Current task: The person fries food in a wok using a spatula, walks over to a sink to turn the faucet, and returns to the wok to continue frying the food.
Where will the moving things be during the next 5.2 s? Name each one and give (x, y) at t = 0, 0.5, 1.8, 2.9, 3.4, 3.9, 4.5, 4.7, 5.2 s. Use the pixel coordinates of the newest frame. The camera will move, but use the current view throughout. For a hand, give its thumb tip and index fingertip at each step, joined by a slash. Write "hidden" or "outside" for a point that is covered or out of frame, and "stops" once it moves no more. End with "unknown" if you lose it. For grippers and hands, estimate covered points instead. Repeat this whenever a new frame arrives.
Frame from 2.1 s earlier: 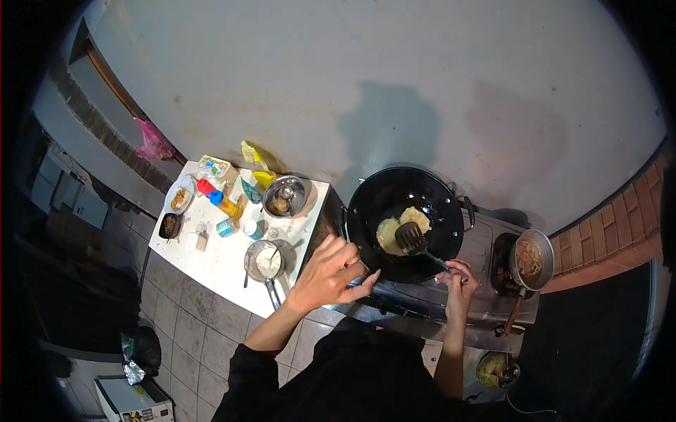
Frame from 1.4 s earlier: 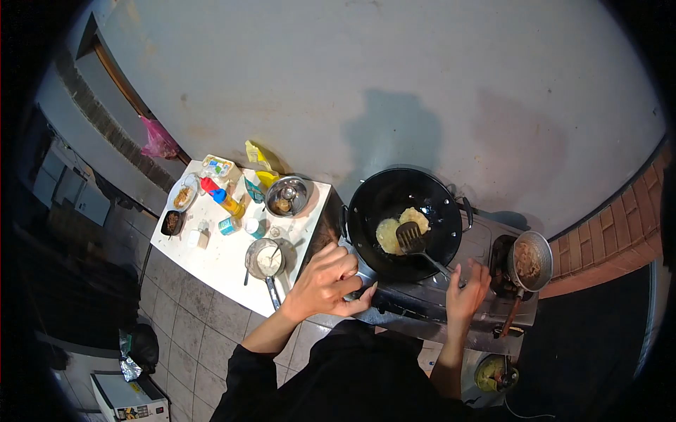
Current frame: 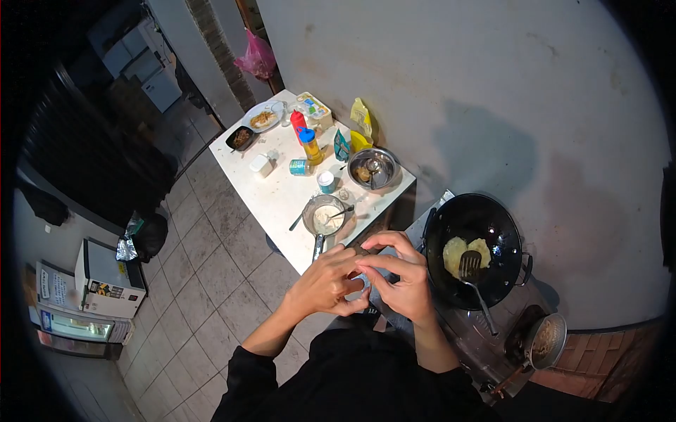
left hand: (363, 295)/(352, 287) (332, 277)/(334, 262) (373, 298)/(369, 287) (380, 293)/(378, 283) (359, 285)/(372, 269) (355, 293)/(362, 277) (337, 261)/(340, 237) (338, 245)/(343, 224) (399, 239)/(398, 233)
right hand: (366, 269)/(361, 260) (388, 270)/(385, 268) (372, 269)/(373, 254) (384, 265)/(390, 258) (378, 261)/(383, 265) (358, 267)/(357, 265) (380, 264)/(376, 268) (366, 308)/(360, 296) (413, 303)/(419, 298)

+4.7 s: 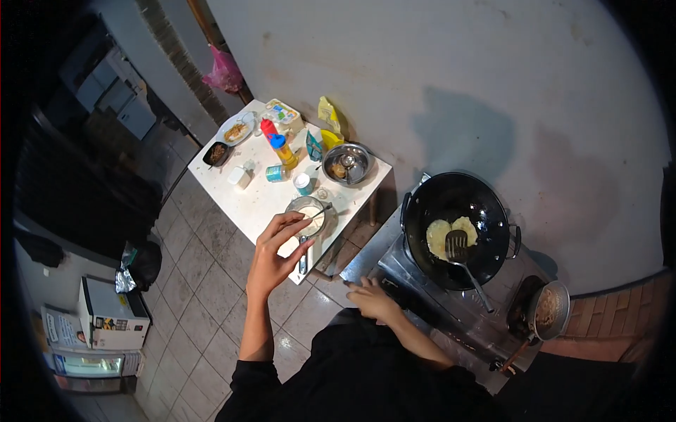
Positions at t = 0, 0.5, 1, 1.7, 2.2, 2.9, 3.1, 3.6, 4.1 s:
left hand: (311, 243)/(311, 221) (371, 228)/(370, 222) (434, 268)/(446, 254) (405, 288)/(415, 275) (364, 283)/(371, 269) (348, 280)/(349, 271) (349, 280)/(352, 271) stops
right hand: (357, 302)/(350, 291) (397, 291)/(402, 284) (486, 285)/(490, 284) (419, 242)/(427, 232) (372, 256)/(369, 249) (363, 253)/(371, 253) (366, 253)/(370, 251) (360, 252)/(349, 228) (360, 263)/(341, 237)

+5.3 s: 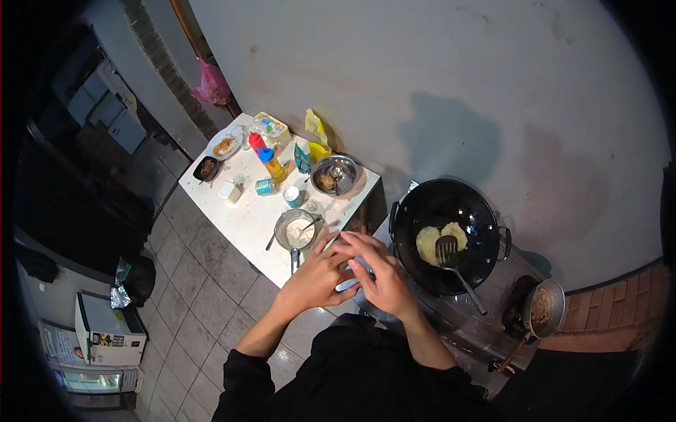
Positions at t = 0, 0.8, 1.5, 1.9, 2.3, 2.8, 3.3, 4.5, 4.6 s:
black slotted spatula: (457, 271) (457, 271) (458, 269) (464, 273) (471, 274) (470, 282) (472, 283) (470, 271) (470, 270)
left hand: (356, 288)/(358, 275) (372, 213)/(375, 206) (384, 220)/(388, 213) (380, 230)/(381, 220) (373, 253)/(373, 248) (358, 304)/(361, 297) (377, 315)/(377, 306) (388, 252)/(381, 236) (386, 250)/(379, 234)
right hand: (353, 262)/(348, 235) (485, 292)/(495, 298) (473, 291)/(483, 292) (488, 281)/(487, 289) (499, 289)/(495, 291) (492, 304)/(490, 299) (495, 309)/(493, 301) (509, 299)/(502, 291) (507, 297)/(501, 290)

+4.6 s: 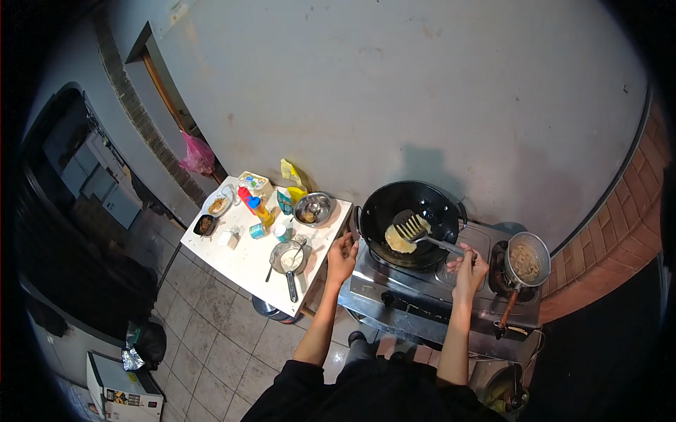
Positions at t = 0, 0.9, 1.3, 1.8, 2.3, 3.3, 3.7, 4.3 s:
black slotted spatula: (429, 238) (437, 244) (440, 248) (433, 242) (439, 236) (447, 268) (453, 266) hidden
left hand: (357, 243)/(349, 234) (360, 242)/(354, 233) (357, 233)/(351, 227) (352, 214)/(348, 210) (353, 216)/(350, 212) (307, 232)/(313, 229) (268, 275)/(274, 271) (189, 286)/(194, 285)
right hand: (468, 247)/(460, 244) (466, 251)/(460, 248) (460, 276)/(460, 265) (457, 246)/(455, 246) (461, 247)/(458, 243) (473, 291)/(474, 283) (476, 299)/(486, 288) (198, 286)/(199, 281)

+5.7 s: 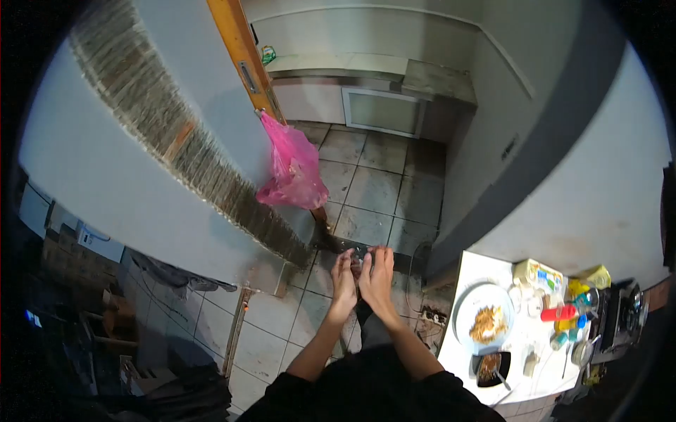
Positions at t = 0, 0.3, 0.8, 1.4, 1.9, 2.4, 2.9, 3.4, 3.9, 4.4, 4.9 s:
left hand: (344, 256)/(350, 253) (336, 159)/(341, 160) (342, 87)/(346, 90) (260, 86)/(260, 87) (206, 93)/(208, 94) stops
right hand: (368, 257)/(372, 250) (366, 149)/(368, 147) (367, 77)/(369, 78) (289, 61)/(289, 61) (215, 67)/(214, 67) (188, 76)/(189, 77) stops

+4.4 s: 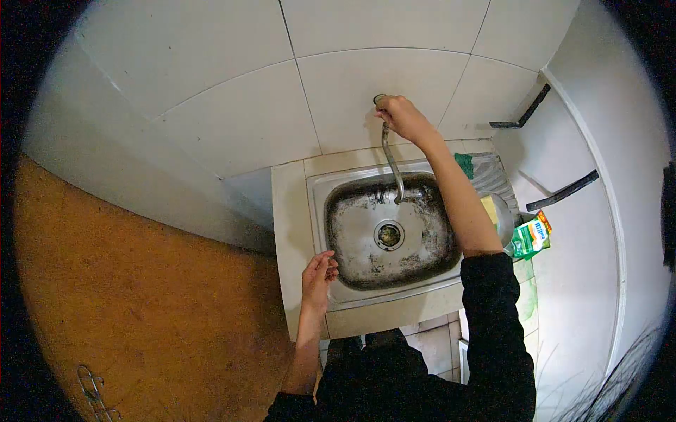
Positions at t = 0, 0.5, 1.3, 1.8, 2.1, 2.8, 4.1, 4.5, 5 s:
metal faucet knob: (384, 107) (385, 106) (384, 105) (384, 105) (384, 106) (395, 119) hidden hidden hidden
left hand: (325, 256)/(331, 253) (327, 255)/(334, 251) (328, 253)/(335, 249) (329, 253)/(337, 249) (328, 251)/(336, 247) (349, 259)/(360, 257) outside outside outside
right hand: (376, 114)/(381, 113) (375, 113)/(383, 113) (378, 115)/(382, 112) (379, 116)/(381, 113) (381, 116)/(377, 108) (538, 306)/(538, 304) outside outside outside

